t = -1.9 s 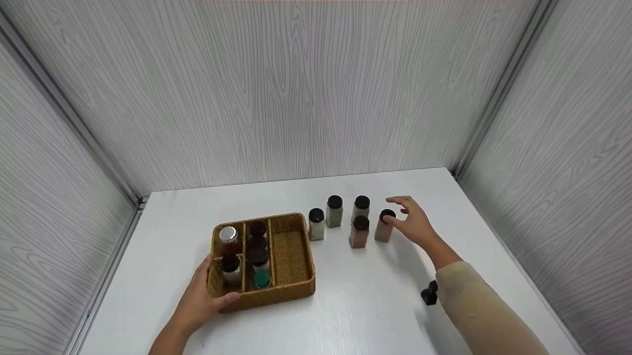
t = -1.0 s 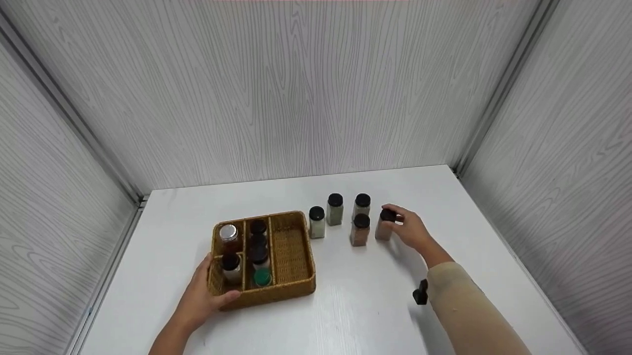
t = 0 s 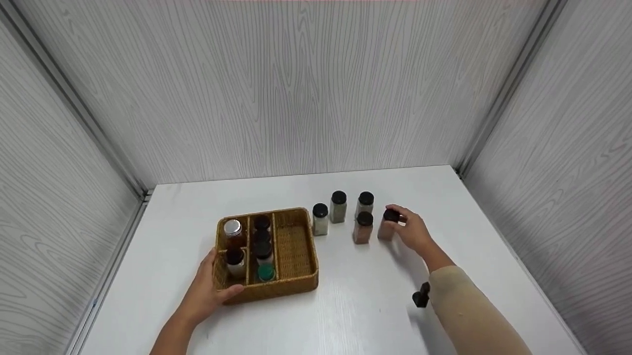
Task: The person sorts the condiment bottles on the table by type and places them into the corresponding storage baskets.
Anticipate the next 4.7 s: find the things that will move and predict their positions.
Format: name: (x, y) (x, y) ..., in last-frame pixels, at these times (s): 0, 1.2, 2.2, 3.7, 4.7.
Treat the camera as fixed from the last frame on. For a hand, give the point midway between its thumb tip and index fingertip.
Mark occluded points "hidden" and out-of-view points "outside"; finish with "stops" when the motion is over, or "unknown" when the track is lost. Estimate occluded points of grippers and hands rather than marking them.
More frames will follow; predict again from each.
black-capped brown spice bottle: (388, 224) (385, 230) (340, 225) (295, 229) (292, 227)
right hand: (382, 210) (377, 213) (333, 209) (284, 216) (284, 213)

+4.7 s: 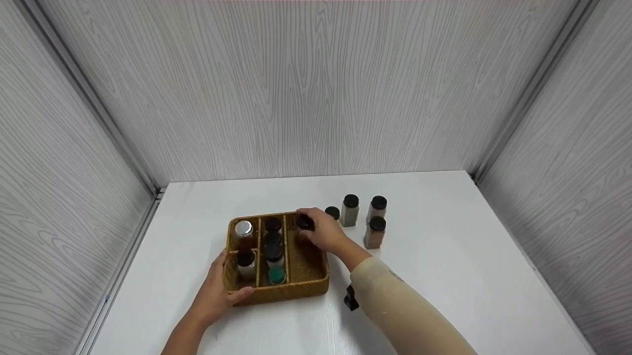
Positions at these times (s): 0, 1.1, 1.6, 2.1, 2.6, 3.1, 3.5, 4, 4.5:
right hand: (295, 215) (328, 205) (362, 206) (372, 215) (369, 218) stops

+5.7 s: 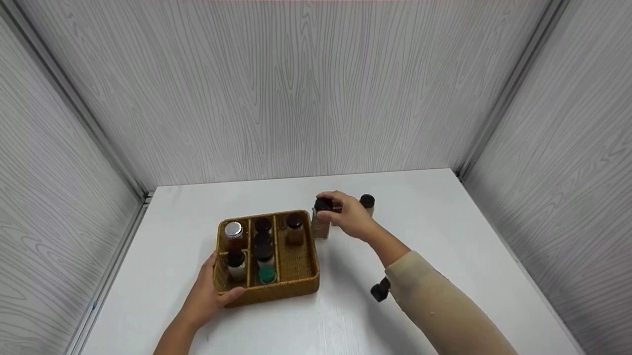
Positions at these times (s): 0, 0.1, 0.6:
black-capped reddish spice bottle: (321, 219) (316, 217) (284, 216)
right hand: (313, 202) (307, 199) (278, 196)

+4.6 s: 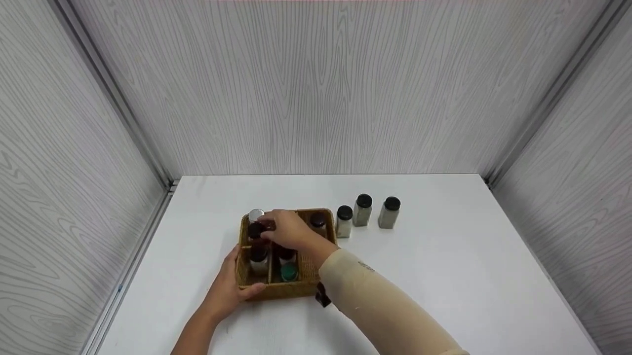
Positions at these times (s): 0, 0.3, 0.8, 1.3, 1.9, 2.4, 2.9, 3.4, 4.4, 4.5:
right hand: (256, 223) (259, 219) (277, 212) (307, 203) (350, 192) (356, 191) (356, 195) (357, 198) stops

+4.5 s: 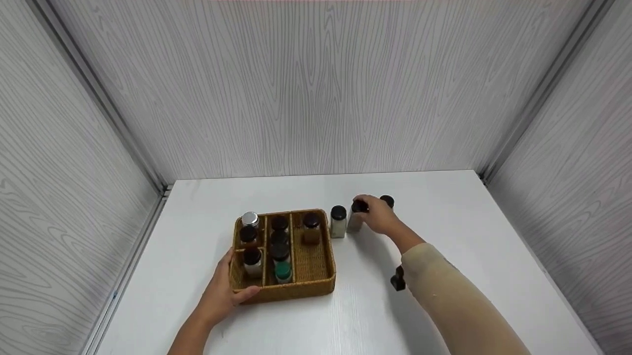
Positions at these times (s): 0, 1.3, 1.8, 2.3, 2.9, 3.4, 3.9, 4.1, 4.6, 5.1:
black-capped green herb bottle: (357, 216) (362, 212) (354, 213) (340, 218) (321, 234) (318, 242) (315, 245) stops
right hand: (350, 202) (352, 195) (345, 196) (330, 201) (310, 220) (306, 231) stops

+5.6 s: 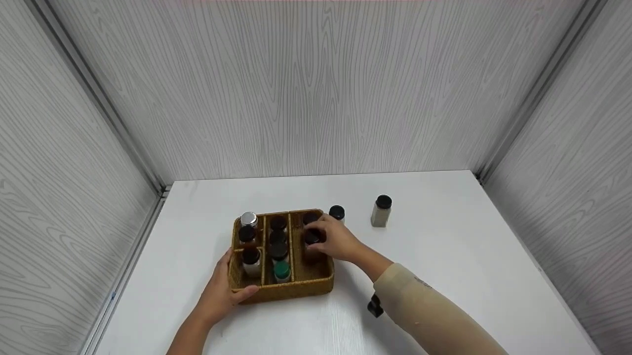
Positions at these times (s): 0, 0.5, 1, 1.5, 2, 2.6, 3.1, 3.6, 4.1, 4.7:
black-capped white seasoning bottle: (337, 214) (337, 214) (337, 214) (337, 214) (337, 214) (336, 222) (337, 222) (338, 224) (344, 226) (347, 227)
right hand: (301, 233) (304, 231) (311, 225) (324, 207) (327, 204) (327, 209) (329, 211) (331, 212) stops

